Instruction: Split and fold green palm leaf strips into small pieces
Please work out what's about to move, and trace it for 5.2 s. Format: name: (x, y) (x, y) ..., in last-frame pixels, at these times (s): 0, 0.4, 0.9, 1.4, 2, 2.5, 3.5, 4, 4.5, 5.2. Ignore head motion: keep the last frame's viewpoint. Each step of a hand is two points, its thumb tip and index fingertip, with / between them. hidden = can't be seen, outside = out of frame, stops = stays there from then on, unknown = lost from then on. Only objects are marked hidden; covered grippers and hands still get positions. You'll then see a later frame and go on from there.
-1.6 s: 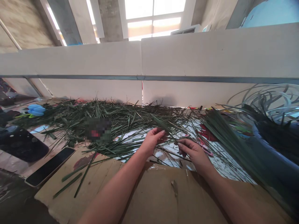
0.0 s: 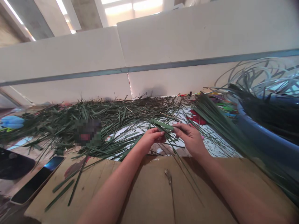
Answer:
folded green palm leaf figure with thin stem: (163, 126) (162, 126) (163, 127) (161, 128) (165, 127) (168, 129) (169, 128) (168, 129) stops
left hand: (167, 133)/(166, 133) (163, 131)/(164, 130) (165, 133)/(164, 132) (168, 134)/(160, 130) (166, 132)/(165, 129) (168, 134)/(167, 133) (168, 133)/(165, 132) stops
right hand: (174, 128)/(171, 129) (172, 130)/(170, 127) (170, 131)/(169, 129) (169, 133)/(169, 134) (171, 136)/(168, 136) (171, 130)/(173, 130) (172, 133)/(177, 137) (172, 133)/(176, 137) (171, 134)/(176, 138) (170, 132)/(173, 138)

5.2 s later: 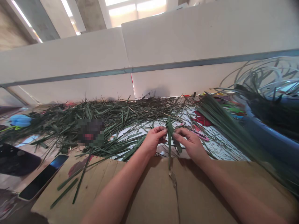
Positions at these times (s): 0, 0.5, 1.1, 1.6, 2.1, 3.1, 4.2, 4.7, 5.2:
folded green palm leaf figure with thin stem: (170, 130) (171, 131) (169, 129) (168, 129) (156, 125) (156, 117) (148, 124) (150, 121) (158, 116)
left hand: (171, 130)/(167, 133) (170, 130)/(167, 132) (167, 128)/(163, 129) (168, 128)/(164, 129) (152, 122)/(149, 123) (151, 123)/(151, 126) (143, 124)/(152, 119) (146, 124)/(152, 123) (146, 124)/(151, 123)
right hand: (175, 133)/(177, 139) (174, 134)/(177, 132) (176, 130)/(176, 134) (172, 135)/(177, 143) (167, 142)/(170, 145) (170, 136)/(171, 138) (166, 143)/(168, 145) (168, 140)/(169, 142) (171, 136)/(173, 138)

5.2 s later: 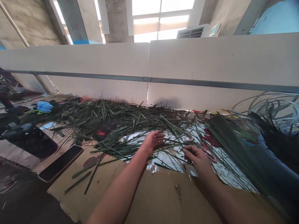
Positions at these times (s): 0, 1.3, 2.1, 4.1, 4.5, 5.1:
folded green palm leaf figure with thin stem: (172, 128) (158, 134) (163, 138) hidden hidden hidden
left hand: (158, 132)/(162, 132) (151, 127)/(161, 125) (157, 129)/(161, 130) (74, 121)/(72, 122) (88, 116)/(87, 112) (122, 194)/(136, 173)
right hand: (183, 149)/(183, 151) (177, 155)/(177, 157) (178, 154)/(178, 155) unknown

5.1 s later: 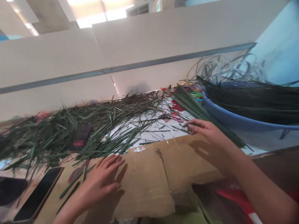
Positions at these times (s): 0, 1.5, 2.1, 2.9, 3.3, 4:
left hand: (117, 183)/(124, 161) (151, 161)/(154, 145) (150, 121)/(149, 127) (147, 121)/(147, 126) stops
right hand: (189, 126)/(186, 126) (180, 154)/(174, 144) (168, 109)/(170, 115) (174, 111)/(172, 105) (186, 110)/(184, 107) (194, 107)/(193, 107)

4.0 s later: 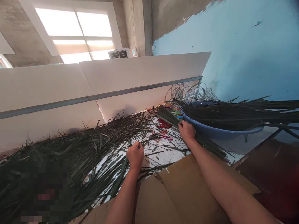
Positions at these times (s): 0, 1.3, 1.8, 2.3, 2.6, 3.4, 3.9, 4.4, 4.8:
long green palm leaf strip: hidden hidden hidden (177, 121) (182, 121) (187, 126) (178, 120) (150, 137) (152, 139)
left hand: (139, 145)/(140, 151) (177, 125)/(176, 130) unknown
right hand: (180, 125)/(179, 125) (181, 129)/(175, 126) (182, 126)/(178, 127) (186, 126)/(181, 130) (195, 129)/(188, 131) (200, 128)/(189, 131) (197, 132)/(188, 133) (187, 136)/(184, 132) (153, 140)/(151, 141)

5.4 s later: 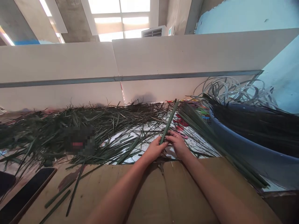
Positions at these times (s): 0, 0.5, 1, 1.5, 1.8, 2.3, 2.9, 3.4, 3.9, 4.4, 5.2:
long green palm leaf strip: (164, 134) (167, 136) (167, 135) (167, 132) (167, 133) (172, 136) (174, 141) (167, 147) (165, 146) (167, 142) (168, 139)
left hand: (170, 143)/(168, 141) (171, 145)/(171, 144) (168, 141)/(164, 144) (164, 139)/(162, 143) (165, 140)/(161, 143) (172, 145)/(166, 147) (175, 151)/(165, 152) (159, 165)/(150, 167) (165, 154)/(156, 156) (169, 153)/(162, 154) (168, 150)/(163, 154)
right hand: (165, 137)/(164, 135) (167, 137)/(166, 134) (167, 136)/(167, 135) (165, 134)/(164, 133) (164, 135)/(164, 133) (174, 127)/(174, 127) (184, 124)/(184, 125) (186, 123)/(185, 124) (174, 129)/(174, 129) (169, 132)/(169, 135) (170, 133)/(168, 133)

